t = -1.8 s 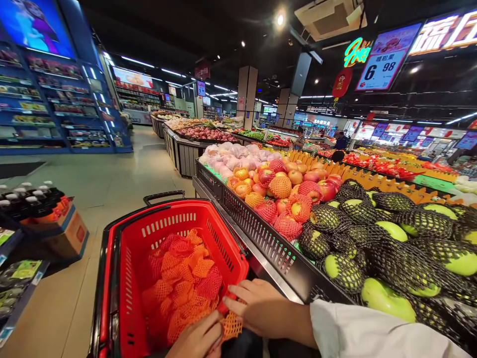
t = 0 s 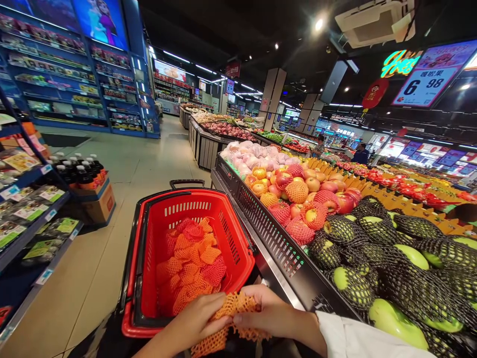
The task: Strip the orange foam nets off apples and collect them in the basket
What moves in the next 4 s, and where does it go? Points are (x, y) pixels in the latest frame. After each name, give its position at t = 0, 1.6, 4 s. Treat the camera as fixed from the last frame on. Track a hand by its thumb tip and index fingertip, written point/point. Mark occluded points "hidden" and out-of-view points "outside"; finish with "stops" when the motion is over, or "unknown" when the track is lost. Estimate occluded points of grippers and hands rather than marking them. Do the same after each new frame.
orange foam net: (230, 318) (263, 302) (257, 301)
apple in orange foam net: (297, 191) (309, 187) (338, 186)
left hand: (230, 316)/(230, 315) (294, 193)/(301, 180) (290, 193)/(282, 176)
right hand: (235, 325)/(230, 316) (278, 325)/(270, 318) (265, 334)/(260, 317)

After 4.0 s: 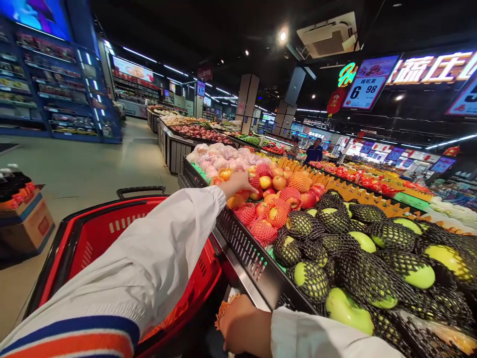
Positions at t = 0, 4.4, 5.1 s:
orange foam net: (221, 314) (177, 344) (187, 344)
left hand: (257, 192)/(249, 175) (157, 336)/(194, 337) (177, 355)/(201, 333)
right hand: (228, 351)/(225, 331) outside/(181, 328) outside/(192, 339)

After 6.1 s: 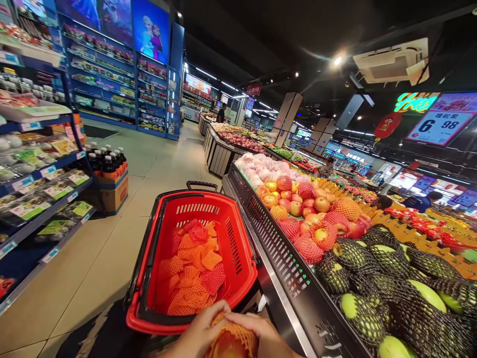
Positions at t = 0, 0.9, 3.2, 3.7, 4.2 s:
orange foam net: (233, 336) (249, 322) hidden hidden hidden
red-yellow apple: (230, 346) (237, 335) hidden hidden hidden
left hand: (234, 312)/(227, 321) outside/(242, 310) (306, 209)/(301, 204) (303, 210)/(300, 204) (308, 211)/(309, 197)
right hand: outside/(225, 318) outside/(232, 320) (249, 294)/(250, 269) (249, 297)/(249, 268) (246, 301)/(248, 272)

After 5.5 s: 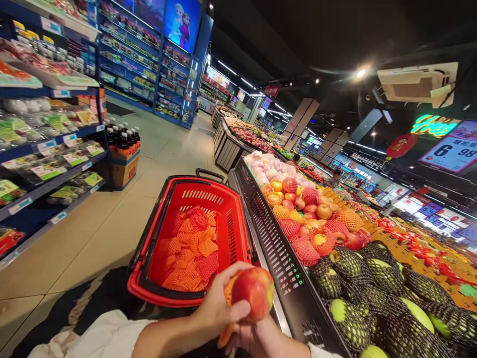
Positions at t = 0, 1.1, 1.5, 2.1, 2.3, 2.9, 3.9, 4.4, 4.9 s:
orange foam net: hidden (228, 285) (241, 308) (237, 310) (239, 305) (240, 312) (230, 303) (238, 306) (256, 277)
red and yellow-green apple: (252, 293) (225, 245) (237, 267) (240, 271) (238, 275) (237, 290) (229, 306) (238, 304) (256, 277)
left hand: (250, 306)/(254, 271) (216, 238)/(225, 261) (233, 262)/(239, 254) (239, 262)/(250, 263) (236, 261)/(251, 274) (236, 318)/(253, 291) unknown

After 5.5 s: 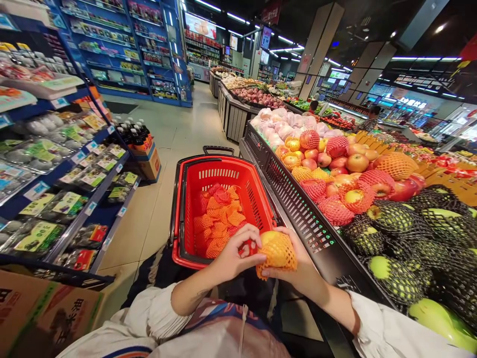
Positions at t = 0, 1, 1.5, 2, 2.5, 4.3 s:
orange foam net: (277, 253) (265, 270) (258, 263) (254, 271) (259, 250) (254, 251)
red and yellow-green apple: (277, 253) (264, 271) (256, 264) (253, 269) (259, 247) (251, 247)
left hand: (267, 259)/(261, 249) (260, 243)/(270, 249) (254, 237)/(266, 245) (249, 236)/(266, 251) (244, 238)/(267, 237) unknown
right hand: (264, 274)/(275, 233) (258, 304)/(262, 250) (271, 245)/(273, 248) (269, 249)/(273, 253) (277, 243)/(273, 244) (261, 288)/(258, 263)

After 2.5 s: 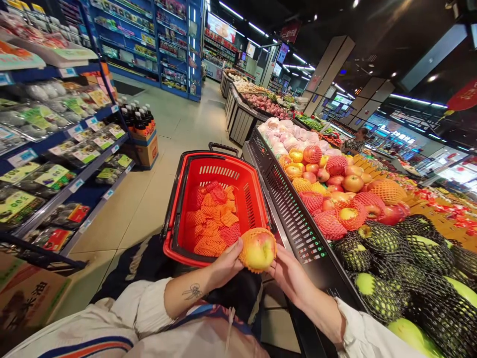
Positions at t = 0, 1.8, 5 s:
orange foam net: (257, 253) (254, 252) (330, 183)
red and yellow-green apple: (258, 250) (252, 248) (330, 182)
right hand: (274, 247)/(268, 249) (254, 290)/(253, 265) (272, 284)/(267, 280)

